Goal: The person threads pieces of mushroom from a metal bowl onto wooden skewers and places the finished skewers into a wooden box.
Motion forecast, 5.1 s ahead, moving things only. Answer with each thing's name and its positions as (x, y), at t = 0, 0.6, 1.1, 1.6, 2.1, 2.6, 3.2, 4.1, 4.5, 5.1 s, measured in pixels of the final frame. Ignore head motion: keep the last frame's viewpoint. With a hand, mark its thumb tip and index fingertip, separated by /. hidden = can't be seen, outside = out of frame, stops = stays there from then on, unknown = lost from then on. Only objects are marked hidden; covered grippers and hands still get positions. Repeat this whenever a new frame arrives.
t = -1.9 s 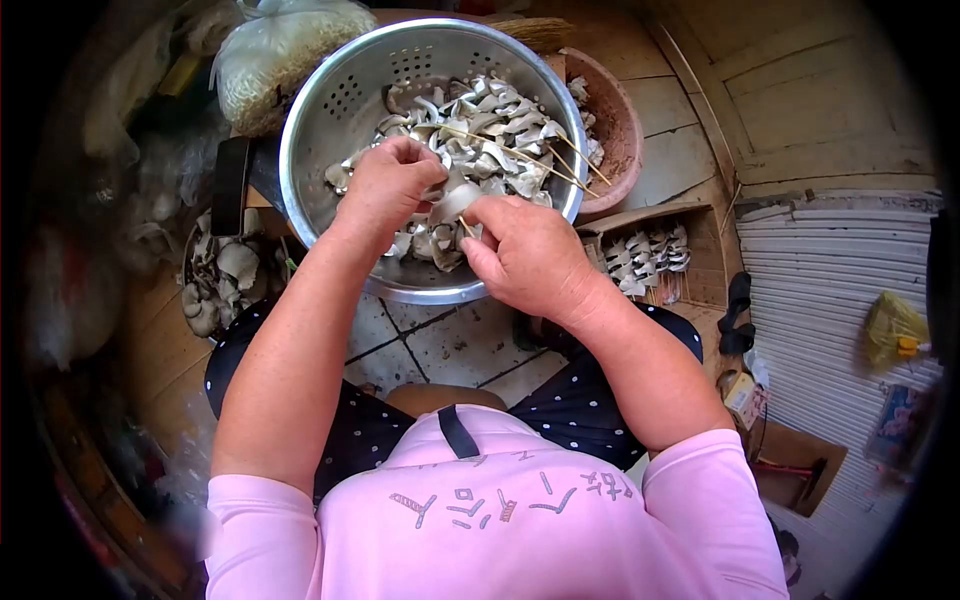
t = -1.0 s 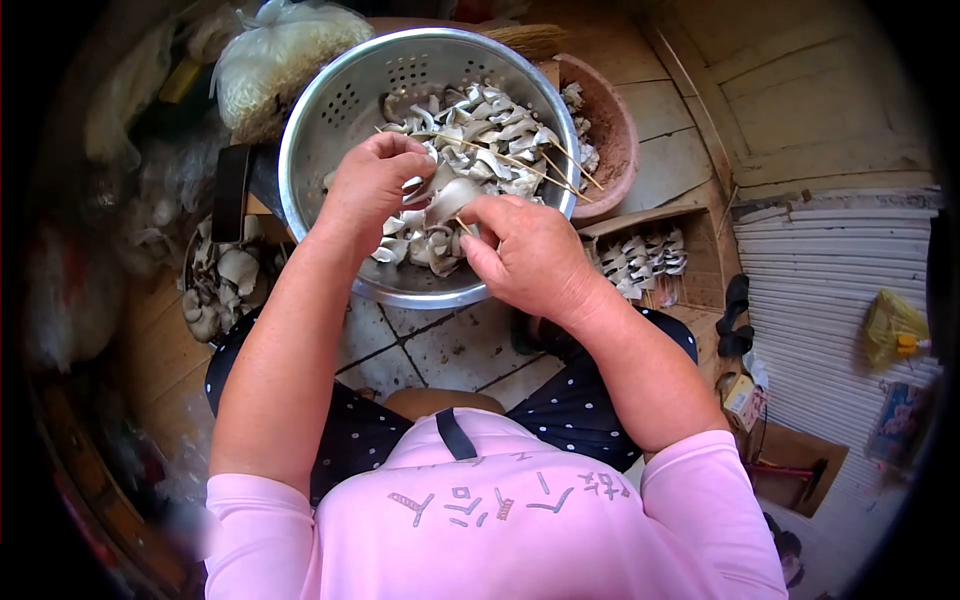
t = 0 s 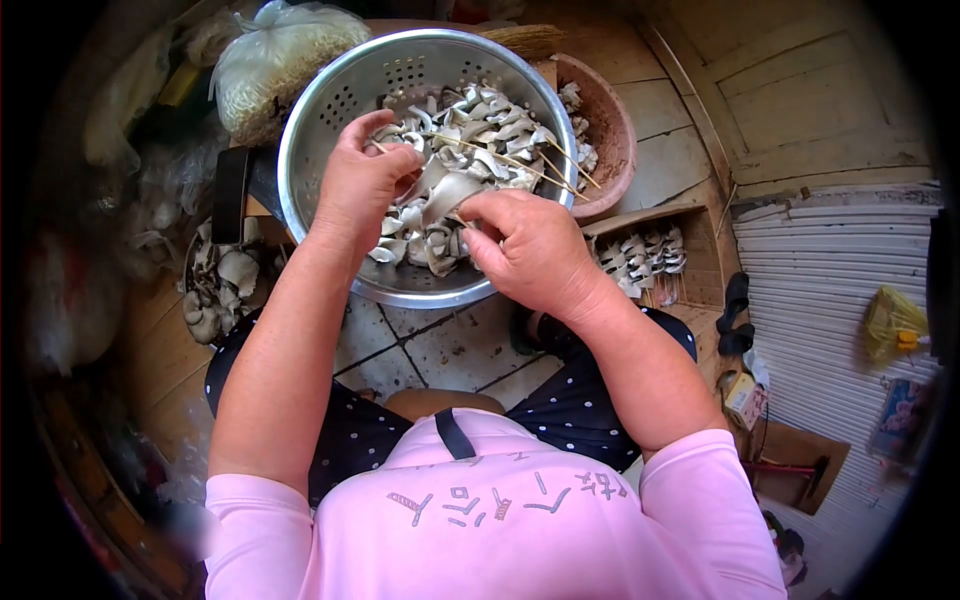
wooden skewer with mushroom pieces: (426, 186) (414, 171) (413, 172) (418, 171) (420, 164) (426, 147) (434, 155) (416, 162) stops
narrow oyster mushroom piece: (427, 180) (423, 180) (421, 181) (424, 180) (426, 172) (432, 158) (438, 165) (425, 174) stops
gray oyster mushroom piece: (405, 180) (333, 120) (340, 119) (346, 120) (387, 145) (400, 138) (407, 144) (395, 156) (400, 156) (403, 158)
pale wedge-shaped mushroom piece: hidden hidden hidden hidden hidden hidden (366, 179) (343, 108) (357, 119) (387, 136)
left hand: (421, 155)/(395, 119) (318, 113)/(319, 111) (325, 111)/(328, 109) (337, 108)/(336, 109) (382, 124)/(387, 132) (360, 140)/(351, 143) (366, 167)/(365, 166) (326, 109)/(328, 104) (346, 114)/(343, 112) (377, 131)/(368, 127)
right hand: (472, 239)/(469, 218) (485, 234)/(482, 214) (488, 236)/(481, 218) (487, 233)/(482, 214) (487, 226)/(482, 208) (491, 210)/(488, 190) (497, 217)/(491, 199) (490, 225)/(484, 206) stops

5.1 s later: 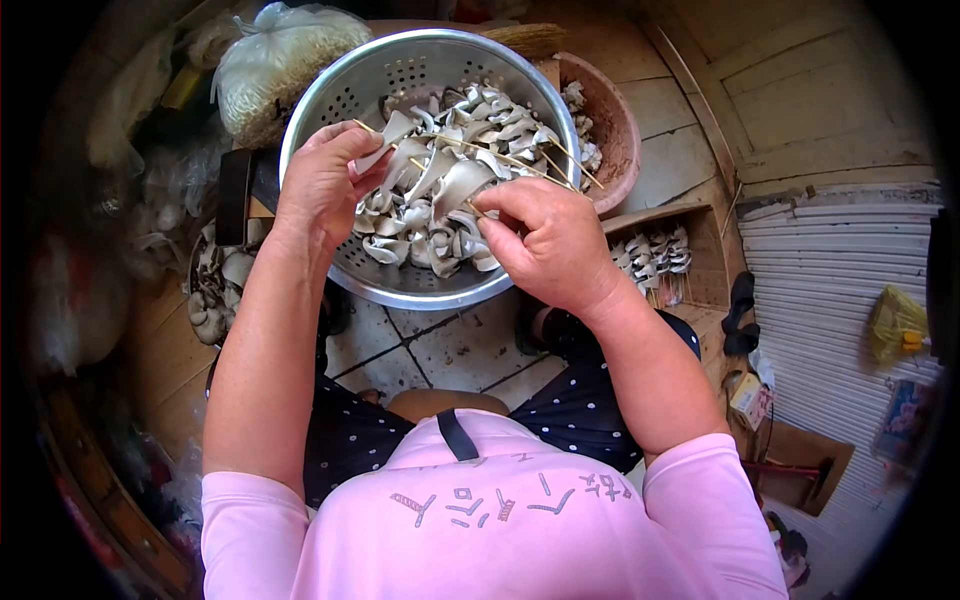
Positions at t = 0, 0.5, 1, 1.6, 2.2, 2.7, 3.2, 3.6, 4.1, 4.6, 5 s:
wooden skewer with mushroom pieces: (422, 167) (436, 149) (433, 154) (422, 163) (424, 164) (422, 166) (418, 167) (417, 168) (417, 169) (422, 174) (505, 100)
narrow oyster mushroom piece: (429, 175) (444, 161) (442, 166) (429, 175) (436, 175) (434, 177) (432, 176) (432, 176) (432, 177) (437, 178) hidden
small gray mushroom piece: hidden hidden (379, 175) (356, 113) (360, 121) (369, 131) (371, 128) (368, 128) (373, 131) (375, 136) hidden
left hand: (377, 134)/(368, 129) (373, 181)/(373, 178) (389, 186)/(388, 180) (331, 112)/(338, 111) (342, 113)/(345, 112) (360, 122)/(368, 127) (396, 140)/(381, 115) (401, 146)/(383, 114) (385, 135)/(381, 128) (396, 144)/(383, 127) (357, 105)/(359, 114)
right hand: (490, 222)/(485, 207) (503, 208)/(500, 189) (505, 215)/(499, 197) (497, 226)/(490, 208) (501, 223)/(496, 207) (499, 224)/(492, 210) (495, 225)/(487, 209) (495, 227)/(487, 210) (493, 226)/(486, 209) (497, 228)/(489, 212) (565, 155)/(562, 138)

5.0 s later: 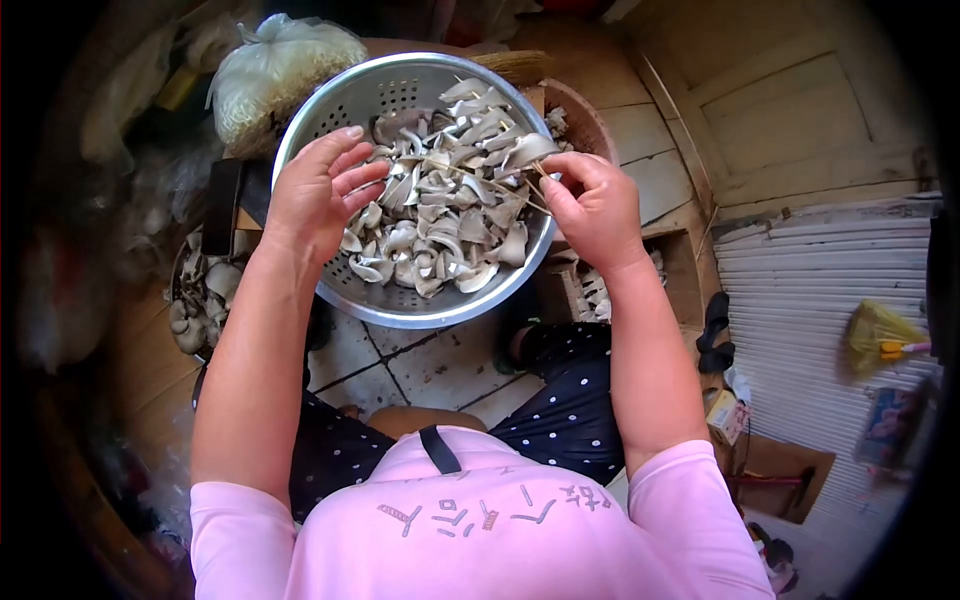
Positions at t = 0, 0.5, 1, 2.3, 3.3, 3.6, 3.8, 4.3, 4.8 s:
wooden skewer: (495, 184) (495, 184) (495, 184) (495, 184) (482, 180) (479, 181) (474, 171) (484, 157) (456, 187)
gray-white mushroom piece: hidden hidden hidden hidden hidden hidden hidden (478, 224) (384, 143)
left hand: (357, 126)/(355, 134) (374, 143)/(372, 137) (383, 147)/(381, 137) (391, 147)/(390, 142) (387, 146)/(387, 142) (417, 198)/(415, 183) (422, 231)/(420, 213) (460, 234)/(470, 223) (372, 136)/(379, 122)
right hand: (550, 183)/(548, 167) (550, 177)/(550, 168) (552, 182)/(555, 173) (538, 160)/(542, 166) (531, 170)/(543, 164) (517, 203)/(521, 201) (527, 206)/(521, 202) (538, 207)/(543, 208) (536, 235)/(534, 235)

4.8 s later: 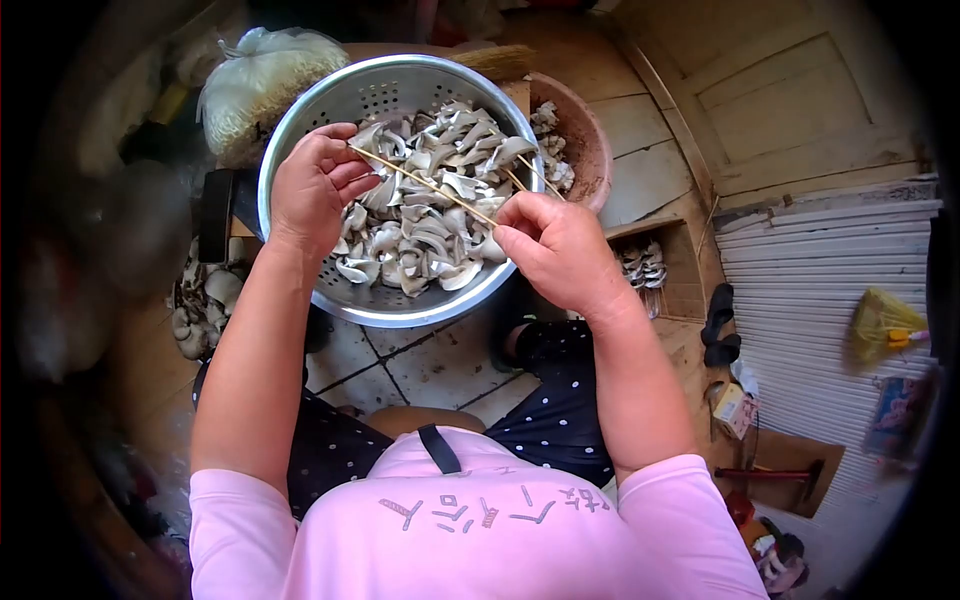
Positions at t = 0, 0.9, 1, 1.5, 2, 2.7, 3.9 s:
wooden skewer: (427, 186) (416, 180) (420, 180) (401, 178) (425, 151) (400, 182) (398, 183)
gray-white mushroom piece: (357, 147) (339, 132) (343, 129) (444, 195) (465, 180) (450, 202) (448, 201)
long triangular mushroom piece: hidden hidden hidden hidden (435, 247) (331, 160) (405, 165)
left hand: (343, 141)/(352, 127) (325, 128)/(319, 112) (333, 128)/(324, 112) (444, 191)/(427, 165) (417, 273)/(432, 251) (321, 138)/(348, 142) (395, 167)/(387, 154)
right hand: (508, 230)/(507, 230) (492, 226)/(487, 218) (495, 226)/(490, 217) (478, 226)/(472, 213) (497, 208)/(495, 196) (482, 235)/(476, 221) (478, 229)/(472, 218)

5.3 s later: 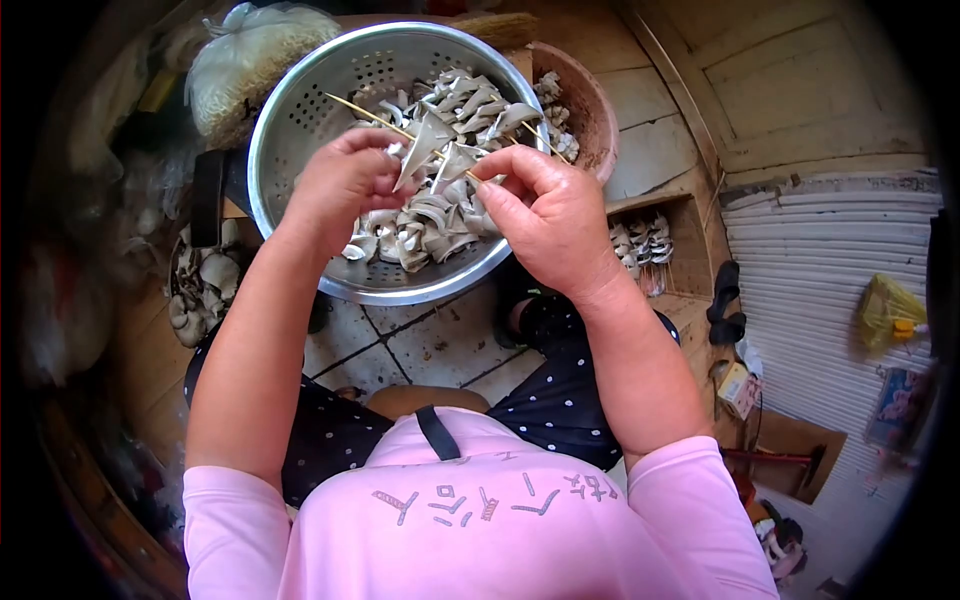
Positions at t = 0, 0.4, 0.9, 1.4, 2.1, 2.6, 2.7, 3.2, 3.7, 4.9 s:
small white mushroom piece: (393, 153) (324, 98) (328, 97) (374, 133) (414, 121) (414, 120) (392, 136) (397, 126) hidden (412, 121)
curved oyster mushroom piece: hidden hidden hidden hidden (432, 214) (378, 137) (323, 125) (338, 100) (321, 95) (388, 109)
left hand: (399, 165)/(407, 153) (305, 98)/(314, 96) (313, 100)/(313, 94) (372, 135)/(367, 121) (449, 228)/(428, 217) (354, 129)/(364, 113) (309, 117)/(326, 90) (314, 96)/(324, 93) (301, 96)/(297, 93) (429, 223)/(410, 220)

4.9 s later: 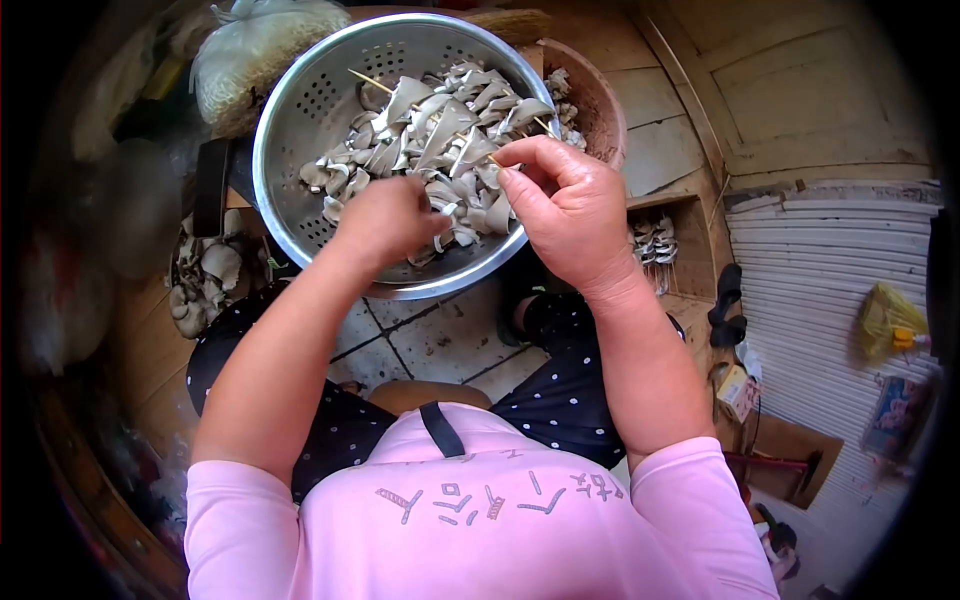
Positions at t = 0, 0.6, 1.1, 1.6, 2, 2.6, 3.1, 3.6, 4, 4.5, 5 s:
wooden skewer: (427, 117) (425, 125) (415, 135) (421, 139) (416, 142) (428, 121) (468, 85) (504, 76) (503, 89) (505, 87) (512, 92)
gray-white mushroom piece: (473, 150) (473, 161) (467, 164) (473, 165) (466, 166) (479, 151) (517, 116) hidden hidden hidden hidden
long triangular mushroom piece: (446, 130) (443, 143) (436, 146) (443, 145) (434, 148) (450, 133) (487, 101) hidden hidden hidden hidden
small white mushroom piece: (427, 112) (426, 124) (417, 130) (422, 132) (413, 137) (428, 117) (465, 85) hidden hidden hidden hidden
curved oyster mushroom piece: (403, 99) (401, 113) (390, 120) (397, 124) (390, 130) (409, 105) (446, 75) hidden hidden hidden hidden
gray wedge-shaped mushroom piece: (425, 213) (348, 91) (331, 90) (357, 103) (374, 111) (390, 90) (429, 59) hidden hidden hidden hidden
slender oyster mushroom piece: hidden hidden hidden hidden hidden hidden (429, 179) (392, 114) (394, 119) (388, 128) (363, 102)
left hand: (438, 217)/(419, 213) (347, 104)/(350, 77) (314, 87)/(312, 77) (346, 97)/(339, 91) (371, 113)/(361, 104) (424, 216)/(426, 197) (423, 195)/(423, 183) (369, 105)/(380, 91) (388, 110)/(389, 100) (380, 117)/(391, 102) (343, 91)/(355, 78)
right hand: (512, 177)/(505, 162) (515, 184)/(507, 170) (507, 186)/(498, 170) (516, 185)/(506, 169) (504, 186)/(495, 170) (517, 177)/(513, 162) (544, 154)/(538, 141) (555, 114)/(552, 106) (553, 121)/(546, 117) (547, 116)/(550, 104) (499, 211)/(489, 196)

